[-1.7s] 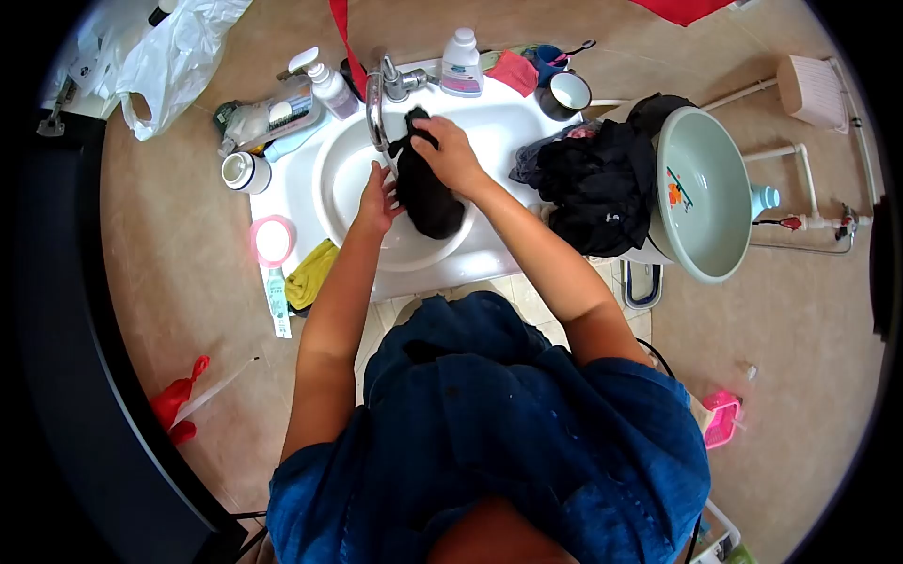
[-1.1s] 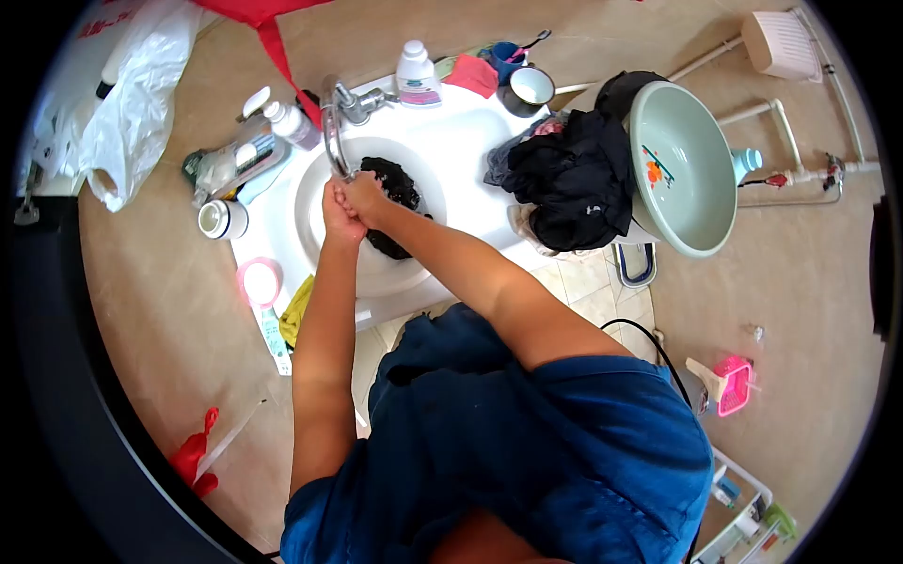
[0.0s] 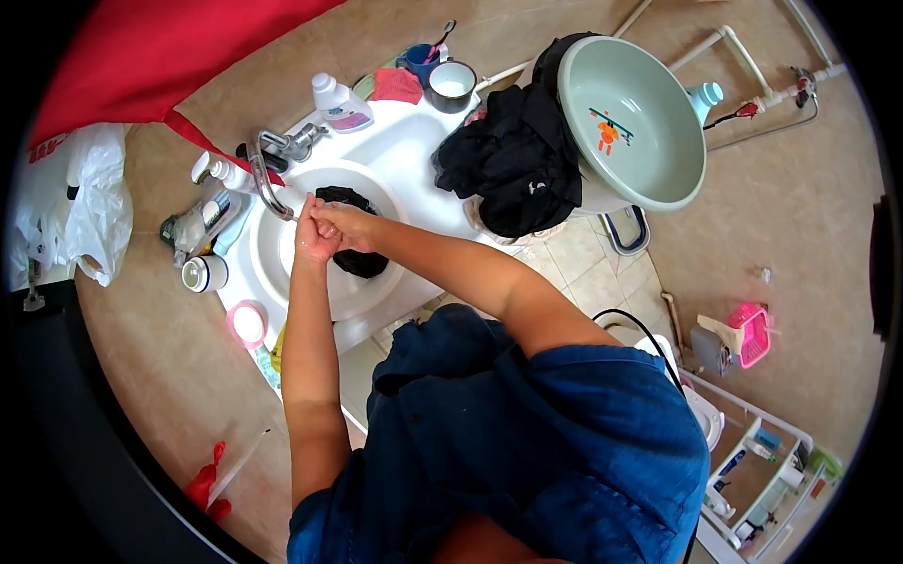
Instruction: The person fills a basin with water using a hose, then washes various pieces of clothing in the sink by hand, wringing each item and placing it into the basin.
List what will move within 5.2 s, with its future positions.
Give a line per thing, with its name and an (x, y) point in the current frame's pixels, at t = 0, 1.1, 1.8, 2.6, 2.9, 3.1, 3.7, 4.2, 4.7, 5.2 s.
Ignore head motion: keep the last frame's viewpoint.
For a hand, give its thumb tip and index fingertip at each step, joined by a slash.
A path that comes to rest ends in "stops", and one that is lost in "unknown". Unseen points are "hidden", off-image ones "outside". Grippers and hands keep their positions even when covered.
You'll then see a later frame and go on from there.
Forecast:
light blue cloth: hidden hidden (506, 115) (470, 140) (356, 191) (335, 229) (343, 236) stops
large black garment: (514, 162) (514, 166) (519, 176) (506, 175) (504, 175) (498, 181) (526, 164) stops
left hand: (308, 192)/(315, 211) (346, 219)/(354, 219) (502, 148)/(483, 102) (465, 143)/(458, 140) (319, 198)/(332, 200) (316, 234)/(322, 239) (293, 226)/(277, 223) (369, 194)/(372, 198) (583, 133)/(580, 155) (656, 123)/(646, 121)
right hand: (310, 209)/(319, 224) (548, 126)/(558, 124) (560, 184)/(574, 181) (539, 157)/(552, 154) (519, 154)/(531, 147) (503, 162)/(496, 138) (384, 223)/(377, 216) (540, 220)/(538, 215) (713, 246)/(716, 238) (740, 200)/(748, 188)

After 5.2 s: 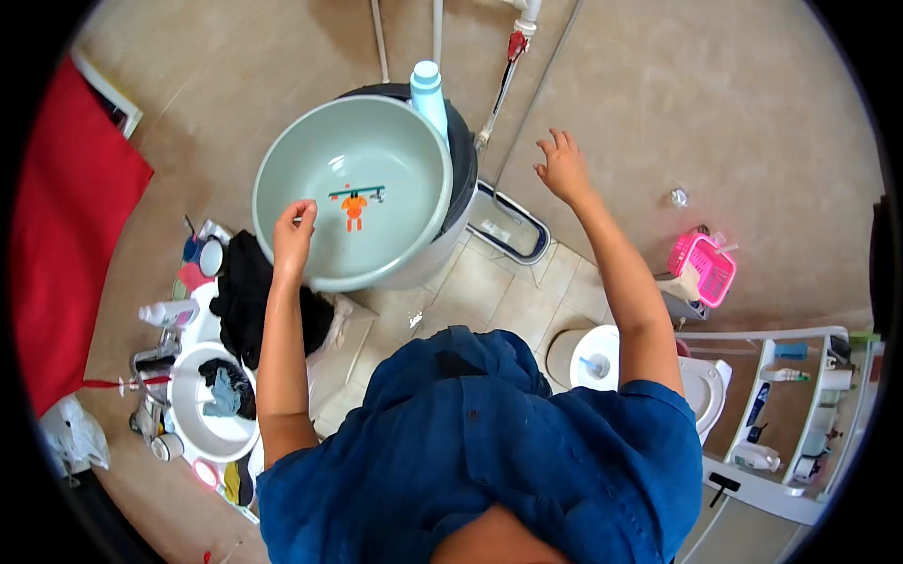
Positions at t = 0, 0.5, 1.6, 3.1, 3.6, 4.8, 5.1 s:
flexible metal shower hose: (536, 92) (536, 92) (522, 173) (449, 205) (392, 172) (406, 185) (392, 179)
left hand: (313, 201)/(315, 202) (295, 203)/(297, 202) (466, 274)/(491, 264) (202, 201)/(193, 177) (274, 216)/(272, 212) (266, 234)/(272, 234) (263, 242)/(272, 239)
right hand: (539, 163)/(542, 140) (545, 64)/(538, 52) (504, 235)/(500, 225) (488, 163)/(478, 157) (427, 130)/(419, 120) (490, 17)/(500, 2) (448, 154)/(450, 154)

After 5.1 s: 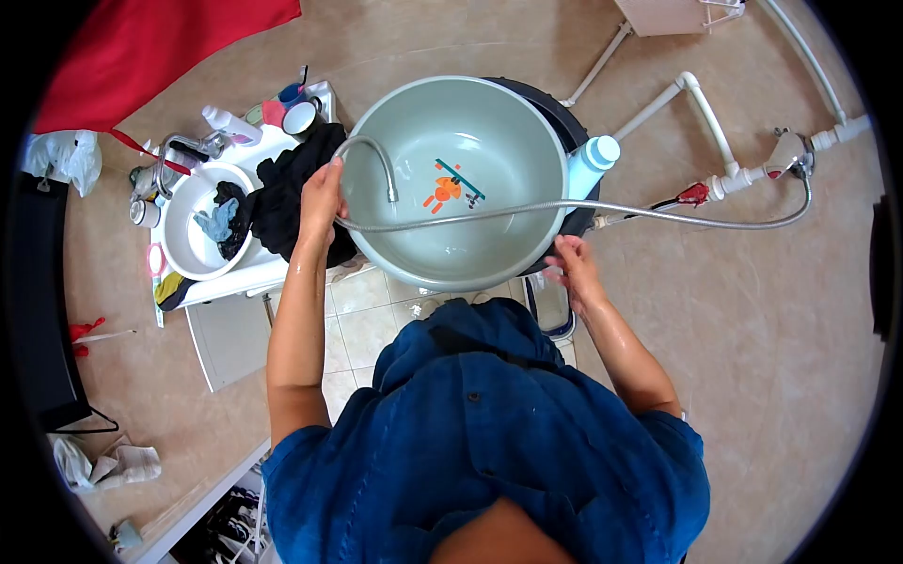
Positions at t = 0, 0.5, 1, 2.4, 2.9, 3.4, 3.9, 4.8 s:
pale green plastic basin: (454, 183) (446, 183) (420, 126) (457, 139) (422, 103) (401, 88) (413, 91) (481, 125)
flexible metal shower hose: (494, 213) (492, 215) (500, 165) (513, 69) outside (470, 4) (471, 10) (519, 147)
left hand: (342, 167)/(352, 169) (379, 123)/(388, 126) (370, 98)/(367, 96) (363, 132)/(368, 141) (346, 100)/(355, 101) (338, 97)/(349, 94) (343, 102)/(351, 99) (437, 65)/(445, 62)
right hand: (556, 238)/(559, 235) (517, 238)/(510, 237) (496, 199)/(490, 196) (518, 81)/(524, 91) (415, 10)/(423, 8) (354, 14)/outside (356, 21)/(395, 7) (566, 124)/(563, 124)

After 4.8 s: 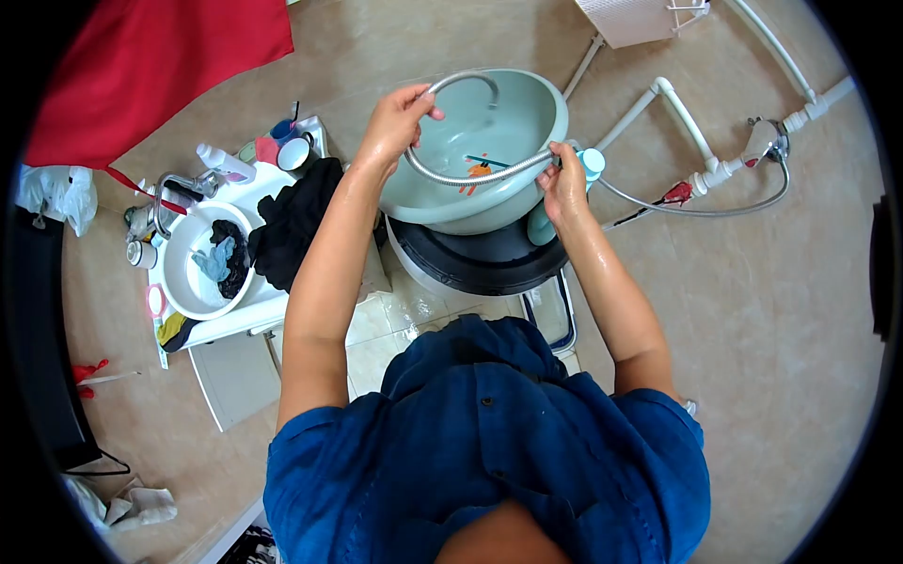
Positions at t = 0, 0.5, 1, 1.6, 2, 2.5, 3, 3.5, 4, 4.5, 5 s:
pale green plastic basin: (474, 151) (472, 148) (475, 149) (479, 148) (477, 155) (474, 162) (467, 162) (458, 171) stops
flexible metal shower hose: (515, 169) (529, 171) (540, 169) (582, 162) (582, 162) (582, 162) (576, 154) (587, 128) (548, 111) (513, 161) (494, 158)
left hand: (433, 96)/(438, 93) (410, 176)/(400, 165) (432, 190)/(418, 191) (433, 221)/(439, 210) (413, 218)/(422, 208) (409, 232)/(420, 222) (388, 222)/(398, 215) (384, 227)/(387, 224) (380, 231)/(394, 207) (398, 260)/(400, 220) (342, 310)/(324, 291)
right hand: (554, 143)/(552, 143) (556, 145)/(555, 148) (548, 195)/(566, 167) (546, 205)/(563, 170) (577, 215)/(586, 196) (582, 193)/(584, 171) (592, 157)/(590, 148) (577, 127)/(571, 118) (469, 169)/(448, 161) (501, 201)/(500, 197) (480, 214)/(483, 202)

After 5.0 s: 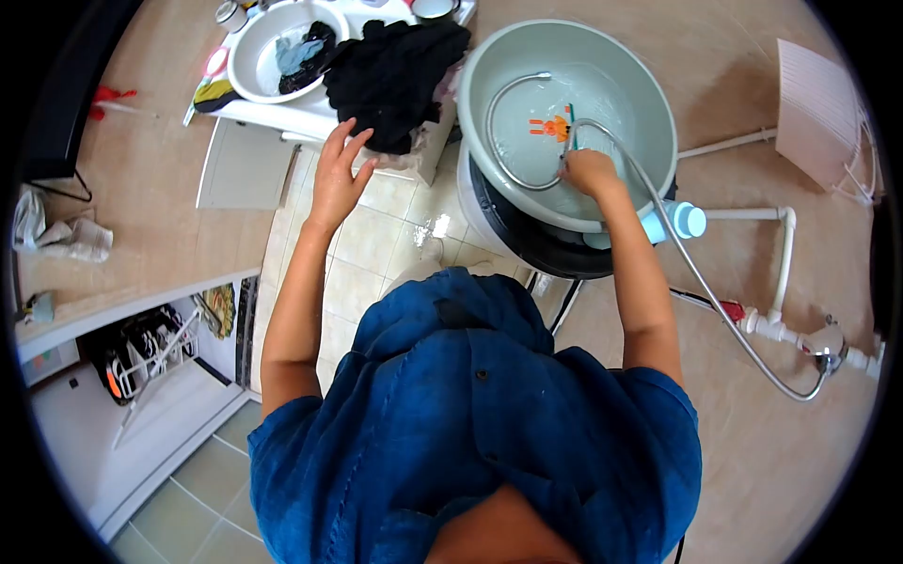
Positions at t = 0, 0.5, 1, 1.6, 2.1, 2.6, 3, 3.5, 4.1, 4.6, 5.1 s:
small wet black garment: (313, 59) (313, 59) (313, 59) (313, 59) (314, 44) (309, 70) (303, 56) (313, 51) (323, 57) (298, 58) (292, 59)
light blue cloth: (296, 54) (296, 54) (296, 54) (296, 54) (300, 58) (289, 74) (295, 79) (282, 78) (300, 85) (294, 86) (288, 88)
flexible metal shower hose: (614, 138) (637, 173) stops
left hand: (374, 160)/(370, 131) (292, 174)/(284, 157) (238, 168)/(234, 155) (237, 105)/(236, 92) (280, 65)/(285, 50) (305, 58)/(311, 60) (287, 47)/(284, 59) (294, 53)/(300, 33) (305, 59)/(310, 45) (296, 39)/(291, 46) (297, 59)/(304, 45)
right hand: (563, 175)/(573, 168) (480, 97)/(480, 72) (265, 136)/(259, 121) (286, 82)/(285, 64) (299, 81)/(299, 84) (295, 58)/(294, 44) (310, 55)/(304, 55) (295, 48)/(303, 34) (318, 52)/(330, 47) (308, 48)/(299, 48) (304, 55)/(310, 38)

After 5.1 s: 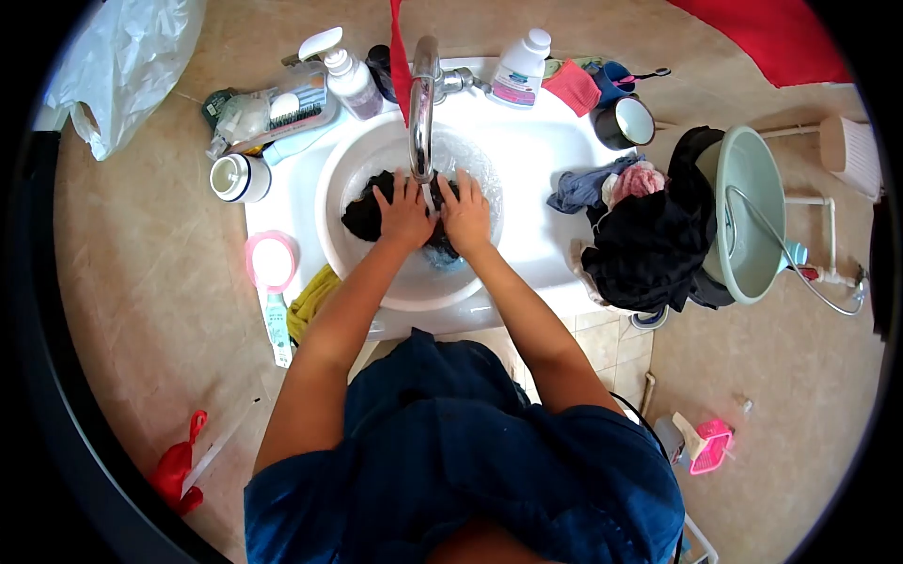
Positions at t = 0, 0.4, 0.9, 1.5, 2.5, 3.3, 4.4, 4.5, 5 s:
small wet black garment: (402, 209) (406, 209) (414, 218) (413, 223) (432, 221) (399, 249) (388, 251) stops
light blue cloth: (442, 257) (442, 257) (442, 257) (442, 257) (442, 257) (442, 257) (427, 181) (431, 184) (462, 194)
left hand: (432, 214)/(420, 186) (429, 215)/(420, 173) (454, 217)/(443, 217) (394, 175)/(382, 169) (463, 215)/(453, 209) (426, 227)/(420, 198) (418, 200)/(400, 169) (419, 205)/(402, 174) (493, 214)/(476, 210)
right hand: (445, 206)/(441, 178) (449, 193)/(440, 171) (464, 188)/(436, 189) (442, 213)/(449, 213) (466, 184)/(432, 191) (446, 215)/(442, 200) (441, 203)/(439, 181) (440, 208)/(437, 188) (457, 180)/(432, 186)

